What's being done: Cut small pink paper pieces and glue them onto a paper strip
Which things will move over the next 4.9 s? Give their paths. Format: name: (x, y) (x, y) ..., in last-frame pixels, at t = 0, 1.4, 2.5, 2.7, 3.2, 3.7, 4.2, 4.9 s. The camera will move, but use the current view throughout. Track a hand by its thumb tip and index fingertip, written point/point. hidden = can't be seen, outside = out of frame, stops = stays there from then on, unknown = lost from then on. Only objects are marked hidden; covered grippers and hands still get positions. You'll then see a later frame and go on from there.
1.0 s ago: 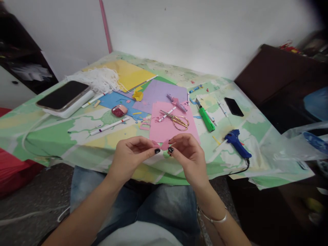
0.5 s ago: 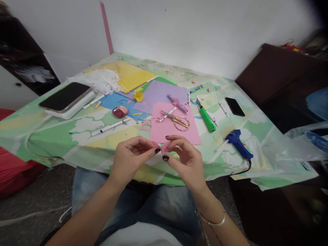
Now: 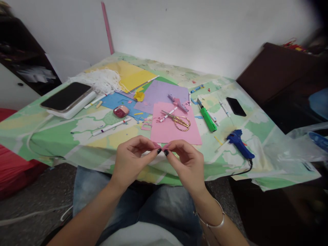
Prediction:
small pink paper cutout: (162, 147) (165, 153) (165, 155) (165, 156) (169, 156) (168, 157) (168, 155) (166, 147)
left hand: (159, 149)/(156, 148) (160, 155)/(159, 153) (162, 156)/(165, 157) (159, 157)/(166, 158) (161, 161)/(167, 160) (160, 163)/(167, 162) (160, 159)/(165, 158) (161, 153)/(161, 151)
right hand: (168, 152)/(167, 149) (173, 153)/(172, 151) (175, 157)/(173, 154) (175, 159)/(173, 156) (173, 162)/(174, 154) (173, 161)/(184, 154) (171, 160)/(184, 146) (179, 151)/(174, 146)

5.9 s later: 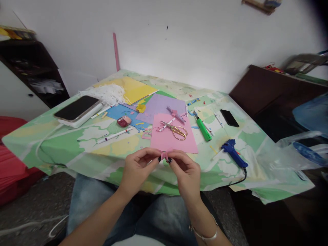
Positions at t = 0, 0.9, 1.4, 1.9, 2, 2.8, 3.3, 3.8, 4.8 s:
small pink paper cutout: (165, 156) (163, 149) (164, 112) (162, 107) (162, 106) (172, 109) (170, 110) (159, 101) (165, 104)
purple dotted paper strip with pink decoration: (176, 115) (176, 115) (176, 113) (175, 111) (174, 111) (174, 116) (172, 118) (164, 109) (167, 109)
left hand: (162, 158)/(163, 155) (163, 151)/(162, 148) (163, 114)/(160, 112) (161, 109)/(159, 106) (162, 107)/(159, 105) (172, 115)/(172, 109) (174, 115)/(171, 109) (165, 105)/(160, 101) (166, 105)/(165, 102)
right hand: (170, 159)/(167, 157) (167, 154)/(168, 152) (183, 120)/(181, 116) (183, 114)/(182, 110) (183, 113)/(181, 109) (183, 112)/(182, 103) (182, 112)/(182, 102) (165, 125)/(164, 119) (163, 124)/(162, 121)

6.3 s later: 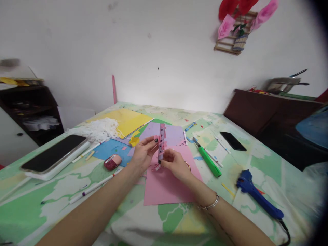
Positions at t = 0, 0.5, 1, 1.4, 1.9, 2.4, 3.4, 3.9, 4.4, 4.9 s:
small pink paper cutout: (156, 138) (157, 139) (157, 139) (157, 139) (158, 136) (160, 141) (156, 148) (154, 151) stops
purple dotted paper strip with pink decoration: (161, 145) (163, 145) (164, 143) (169, 139) (168, 141) (168, 148) (163, 139) (168, 161) (167, 166) (169, 167)
left hand: (158, 140)/(156, 138) (157, 141)/(156, 137) (156, 140)/(155, 137) (160, 142)/(155, 137) (157, 139)/(155, 134) (160, 143)/(160, 140) (166, 155)/(162, 150) (172, 180)/(170, 174) (170, 193)/(169, 184) (171, 190)/(170, 180)
right hand: (161, 163)/(162, 158) (159, 163)/(160, 159) (161, 160)/(163, 156) (166, 156)/(169, 155) (166, 157)/(165, 155) (176, 151)/(175, 148) (168, 158)/(171, 161) (187, 186)/(183, 178) (177, 184)/(172, 183) (177, 189)/(174, 187)

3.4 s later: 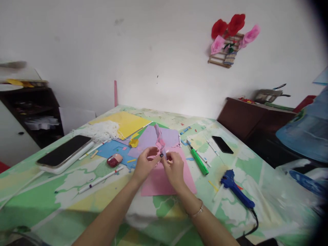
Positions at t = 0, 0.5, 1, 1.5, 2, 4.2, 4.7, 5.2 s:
purple dotted paper strip with pink decoration: (160, 141) (163, 161) (162, 165) (164, 166) (163, 167) (141, 166) stops
left hand: (161, 154)/(158, 150) (165, 173)/(164, 169) (163, 182)/(162, 176) (164, 180)/(163, 173) (164, 181)/(162, 179) unknown
right hand: (163, 157)/(165, 159) (175, 176)/(173, 170) (168, 175)/(164, 174) (168, 179)/(166, 177) (176, 179)/(173, 177) unknown

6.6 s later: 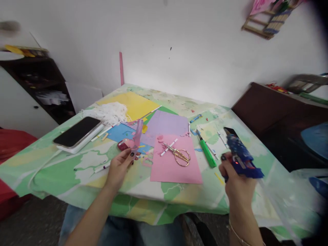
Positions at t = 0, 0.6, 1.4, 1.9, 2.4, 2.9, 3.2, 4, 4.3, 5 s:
purple dotted paper strip with pink decoration: (137, 140) (154, 149) (157, 149) (157, 149) (157, 149) (157, 149) (157, 149) (147, 149) (142, 146) (136, 146)
blue hot glue gun: (242, 157) (198, 165) (175, 164) (174, 165) (172, 166) (174, 164) (175, 163) (219, 162) (227, 168) (219, 165)
left hand: (135, 152)/(136, 150) (142, 157)/(145, 152) (141, 157)/(145, 153) (141, 158)/(144, 153) (141, 157)/(145, 152) (141, 158)/(144, 153) (141, 158)/(145, 153) (138, 156)/(137, 151) (132, 154)/(130, 148) (125, 156)/(122, 150)
right hand: (225, 159)/(228, 157) (185, 171)/(183, 169) (170, 170)/(174, 177) (167, 172)/(168, 170) (167, 173)/(173, 181) (168, 172)/(174, 180) (169, 172)/(175, 180) (214, 170)/(219, 171) (228, 174)/(232, 172) (160, 136)/(161, 134)

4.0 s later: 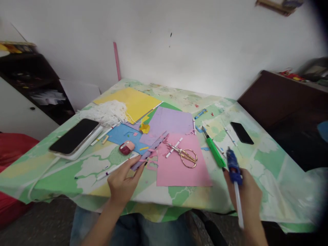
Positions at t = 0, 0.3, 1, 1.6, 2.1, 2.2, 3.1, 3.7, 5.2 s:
small pink paper cutout: (166, 137) (166, 137) (164, 138) (161, 141) (158, 145) (158, 145) (158, 144) (160, 144) (161, 146)
purple dotted paper strip with pink decoration: (150, 150) (144, 147) (137, 148) (151, 149) (155, 154) stops
blue hot glue gun: (234, 167) (239, 171) (244, 182) stops
left hand: (142, 162)/(140, 157) (135, 160)/(133, 154) (128, 163)/(124, 157) (140, 163)/(142, 158) (145, 166)/(146, 161) stops
right hand: (225, 172)/(230, 172) (239, 174)/(242, 171) (164, 136)/(164, 133) (166, 140)/(166, 140) (165, 147)/(161, 148) (165, 147)/(161, 148) (164, 144)/(159, 146) (168, 152)/(162, 137) (165, 150)/(161, 150)

